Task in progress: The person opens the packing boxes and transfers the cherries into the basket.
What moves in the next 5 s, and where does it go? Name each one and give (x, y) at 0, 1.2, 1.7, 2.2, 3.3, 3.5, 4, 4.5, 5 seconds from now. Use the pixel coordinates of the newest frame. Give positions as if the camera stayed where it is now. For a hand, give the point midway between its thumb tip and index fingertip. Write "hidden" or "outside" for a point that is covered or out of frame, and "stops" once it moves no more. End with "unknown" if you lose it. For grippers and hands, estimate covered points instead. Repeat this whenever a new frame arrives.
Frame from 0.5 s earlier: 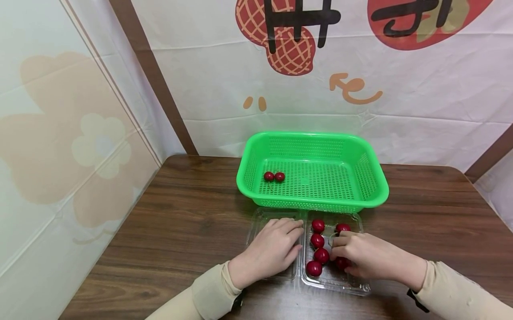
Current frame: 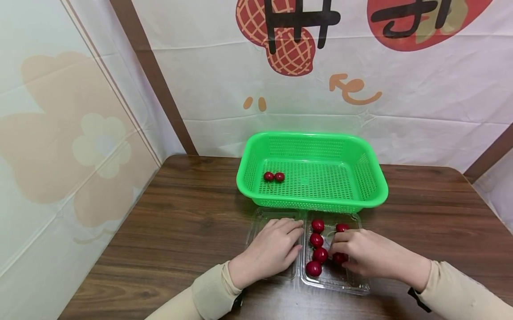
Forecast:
red cherry: (340, 258) (342, 242) (344, 235) (344, 229) (343, 205) (341, 201) (336, 191) (329, 182) (322, 175)
right hand: (326, 260) (327, 245) (328, 238) (330, 231) (329, 209) (326, 205) (321, 196) (315, 186) (309, 179)

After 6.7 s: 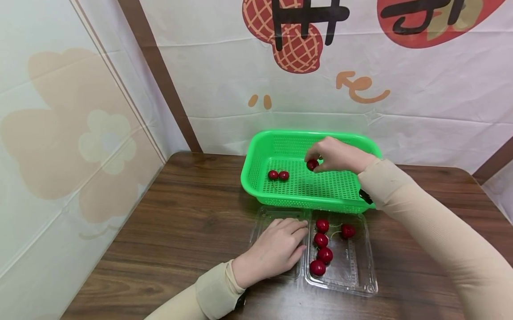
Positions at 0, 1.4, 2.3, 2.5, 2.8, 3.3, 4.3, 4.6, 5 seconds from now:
red cherry: (313, 164) (305, 165) (299, 170) (297, 172) (295, 172) stops
right hand: (300, 170) (291, 168) (286, 173) (284, 173) (283, 175) stops

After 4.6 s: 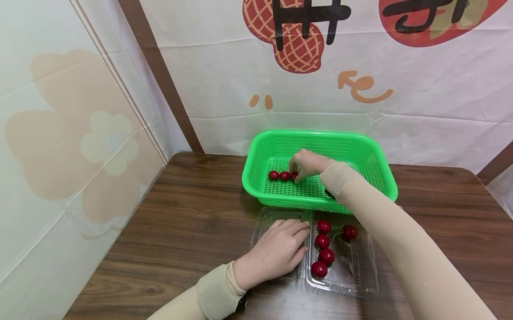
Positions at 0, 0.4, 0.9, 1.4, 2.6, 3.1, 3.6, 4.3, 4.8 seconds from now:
right hand: (282, 178) (282, 178) (281, 175) (286, 172) (305, 166) (313, 166) (319, 169) (325, 185) (327, 198)

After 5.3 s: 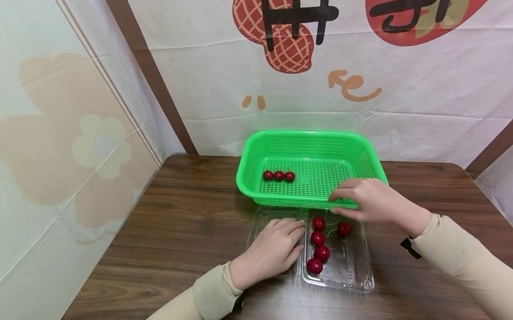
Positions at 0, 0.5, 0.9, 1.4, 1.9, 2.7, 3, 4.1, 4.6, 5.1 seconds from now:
red cherry: (344, 229) (344, 229) (344, 229) (344, 229) (343, 229) (336, 233) (333, 237) (334, 236) (336, 233) (339, 228)
right hand: (321, 207) (321, 221) (324, 228) (330, 229) (332, 227) (326, 234) (323, 238) (323, 237) (326, 235) (329, 230)

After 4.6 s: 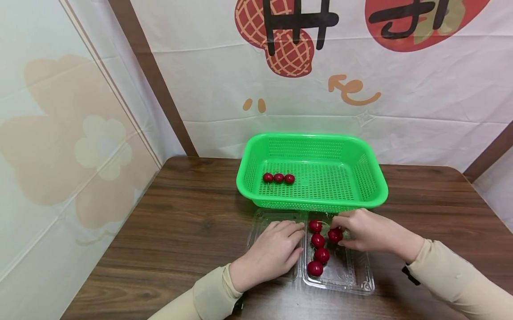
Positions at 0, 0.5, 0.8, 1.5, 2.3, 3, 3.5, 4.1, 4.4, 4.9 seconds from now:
red cherry: (335, 236) (339, 230) (339, 228) (342, 218) (339, 201) (333, 189) (328, 181) (320, 172) (316, 169) (311, 166)
right hand: (325, 237) (329, 232) (329, 231) (332, 221) (330, 206) (322, 195) (318, 185) (311, 178) (307, 175) (302, 170)

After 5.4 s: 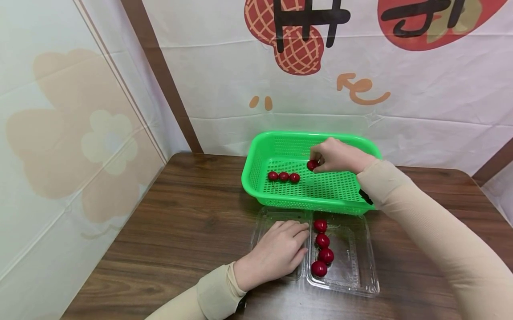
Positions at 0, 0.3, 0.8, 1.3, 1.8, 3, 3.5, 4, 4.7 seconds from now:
red cherry: (313, 164) (310, 164) (308, 165) (308, 167) (307, 171) (305, 177) stops
right hand: (303, 169) (300, 168) (298, 168) (298, 170) (297, 174) (295, 179) (295, 179) (293, 177) (298, 170)

